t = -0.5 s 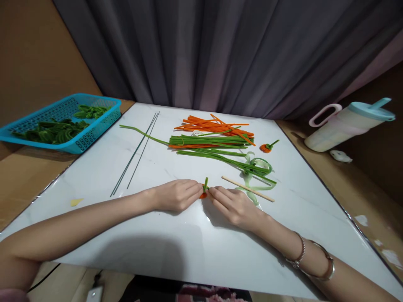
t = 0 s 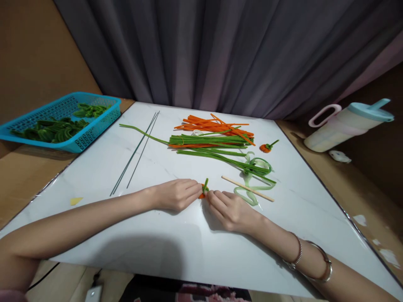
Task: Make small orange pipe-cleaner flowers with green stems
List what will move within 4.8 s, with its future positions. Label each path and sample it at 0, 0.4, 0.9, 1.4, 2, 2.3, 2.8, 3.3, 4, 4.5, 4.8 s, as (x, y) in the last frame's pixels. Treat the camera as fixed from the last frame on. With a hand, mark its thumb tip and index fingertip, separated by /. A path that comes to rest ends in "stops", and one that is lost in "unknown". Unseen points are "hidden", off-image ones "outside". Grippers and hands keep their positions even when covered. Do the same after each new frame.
orange pipe-cleaner flower with green stem: (204, 190) (203, 190) (198, 189) (199, 192) (203, 196) (201, 191) (200, 189) (201, 195) (203, 177) (202, 183) (202, 175)
orange pipe-cleaner flower with green stem: (267, 148) (267, 148) (267, 148) (267, 148) (267, 148) (267, 148) (242, 159) (225, 197) (251, 165) (272, 140) (272, 140)
left hand: (198, 199)/(203, 198) (197, 199)/(200, 196) (202, 201)/(200, 186) (203, 200)/(203, 188) (202, 205)/(207, 193) (202, 200)/(206, 188) (202, 197)/(205, 184) (203, 205)/(207, 189) (204, 177)/(204, 173) (206, 171)/(204, 184) (200, 159)/(200, 180)
right hand: (212, 203)/(210, 204) (214, 204)/(209, 204) (211, 192)/(209, 192) (210, 197)/(208, 196) (209, 201)/(211, 199) (276, 136)/(281, 142) (256, 156)/(254, 156) (244, 192)/(237, 192) (259, 140)/(258, 137) (209, 189)/(202, 180) (219, 182)/(207, 181)

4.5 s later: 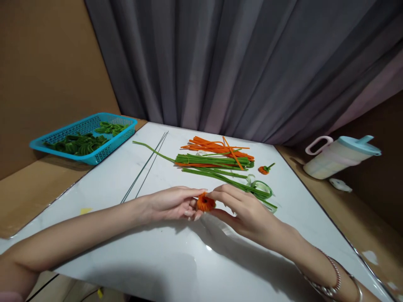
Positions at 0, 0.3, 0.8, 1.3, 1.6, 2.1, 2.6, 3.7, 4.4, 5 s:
orange pipe-cleaner flower with green stem: (205, 202) (206, 194) (208, 204) (205, 205) (207, 204) (207, 205) (206, 209) (207, 213) (207, 207) (206, 194)
left hand: (209, 191)/(207, 203) (204, 180)/(203, 199) (198, 200)/(209, 198) (199, 205)/(205, 203) (202, 199)/(205, 203) (202, 201)/(205, 205) (204, 205)/(202, 209) (203, 213)/(204, 214) (204, 194)/(207, 197) (208, 193)/(210, 189)
right hand: (212, 208)/(206, 199) (220, 202)/(210, 200) (217, 207)/(212, 202) (214, 206)/(206, 202) (216, 204)/(208, 202) (216, 204)/(209, 203) (216, 207)/(208, 206) (215, 211)/(206, 210) (221, 207)/(210, 206) (224, 202)/(216, 196)

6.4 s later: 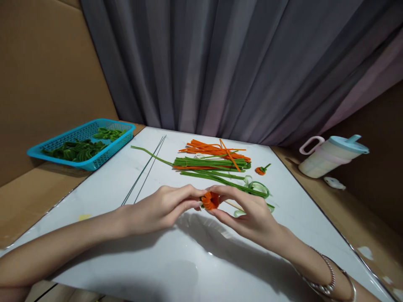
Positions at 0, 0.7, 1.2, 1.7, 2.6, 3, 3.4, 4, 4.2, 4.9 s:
orange pipe-cleaner flower with green stem: (210, 200) (208, 213) (208, 218) (210, 219) (217, 226) (214, 209) (215, 209) (214, 209) (212, 210) (210, 220)
left hand: (196, 205)/(212, 198) (193, 213)/(204, 212) (193, 218)/(202, 217) (191, 215)/(202, 220) (193, 232)/(214, 232) (198, 216)/(210, 217) (199, 213)/(208, 210) (196, 210)/(209, 209) (197, 209)/(207, 208) (197, 212)/(205, 212)
right hand: (213, 211)/(209, 195) (213, 226)/(204, 205) (212, 228)/(203, 211) (214, 229)/(205, 212) (218, 235)/(208, 217) (216, 220)/(205, 204) (216, 218)/(210, 203) (215, 225)/(210, 202) (218, 229)/(209, 200) (222, 223)/(210, 219)

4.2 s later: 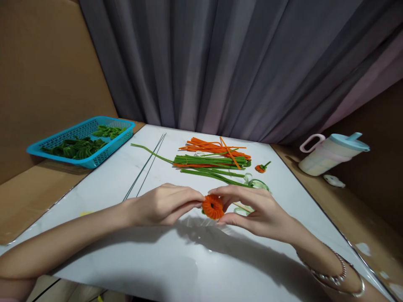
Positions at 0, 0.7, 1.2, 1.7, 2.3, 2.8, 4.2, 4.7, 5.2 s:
orange pipe-cleaner flower with green stem: (213, 206) (211, 217) (210, 216) (207, 210) (206, 214) (205, 213) (203, 205) stops
left hand: (198, 206)/(208, 205) (198, 209)/(206, 208) (205, 209)/(205, 207) (204, 218)/(211, 210) (208, 222)/(206, 218) (209, 218)/(203, 217) (200, 204)/(201, 205) (200, 208)/(202, 204) (201, 205)/(202, 201)
right hand: (219, 225)/(210, 196) (222, 219)/(211, 215) (223, 213)/(212, 215) (208, 207)/(211, 210) (208, 212)/(210, 214) (208, 211)/(209, 213) (211, 210)/(208, 202) (209, 211)/(208, 201) (209, 207)/(209, 207)

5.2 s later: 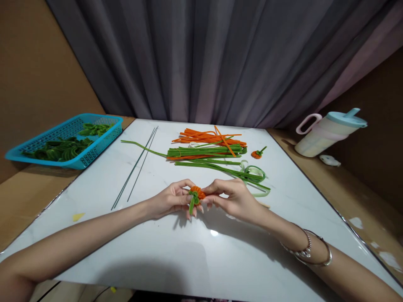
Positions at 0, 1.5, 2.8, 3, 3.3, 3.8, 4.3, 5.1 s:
orange pipe-cleaner flower with green stem: (196, 196) (196, 193) (201, 206) (201, 207) (200, 205) (201, 204) (201, 203) (195, 194)
left hand: (194, 197)/(196, 193) (197, 194)/(197, 194) (194, 204)/(201, 204) (193, 204)/(201, 205) (194, 203)/(200, 205) (197, 203)/(201, 205) (202, 205)/(196, 207) (195, 197)/(192, 197)
right hand: (202, 199)/(203, 199) (205, 192)/(201, 186) (210, 202)/(198, 210) (211, 202)/(200, 207) (213, 205)/(204, 213) (211, 203)/(202, 205) (213, 204)/(207, 203) (211, 192)/(207, 206)

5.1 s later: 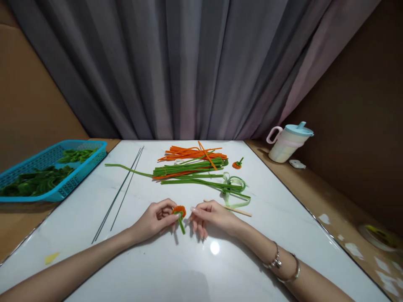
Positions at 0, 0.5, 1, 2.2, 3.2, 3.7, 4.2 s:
orange pipe-cleaner flower with green stem: (179, 214) (187, 222) (189, 218) (189, 223) (187, 233) (186, 236) (187, 230)
left hand: (179, 217)/(178, 217) (179, 228)/(189, 226) (178, 224)/(185, 213) (178, 223)/(184, 223) (175, 229)/(184, 230) (174, 231)/(185, 233) (173, 227)/(184, 230)
right hand: (193, 210)/(192, 225) (186, 238)/(183, 212) (188, 229)/(187, 212) (185, 234)/(186, 219) (184, 251)/(184, 232) (186, 240)/(184, 236) (187, 242)/(186, 228)

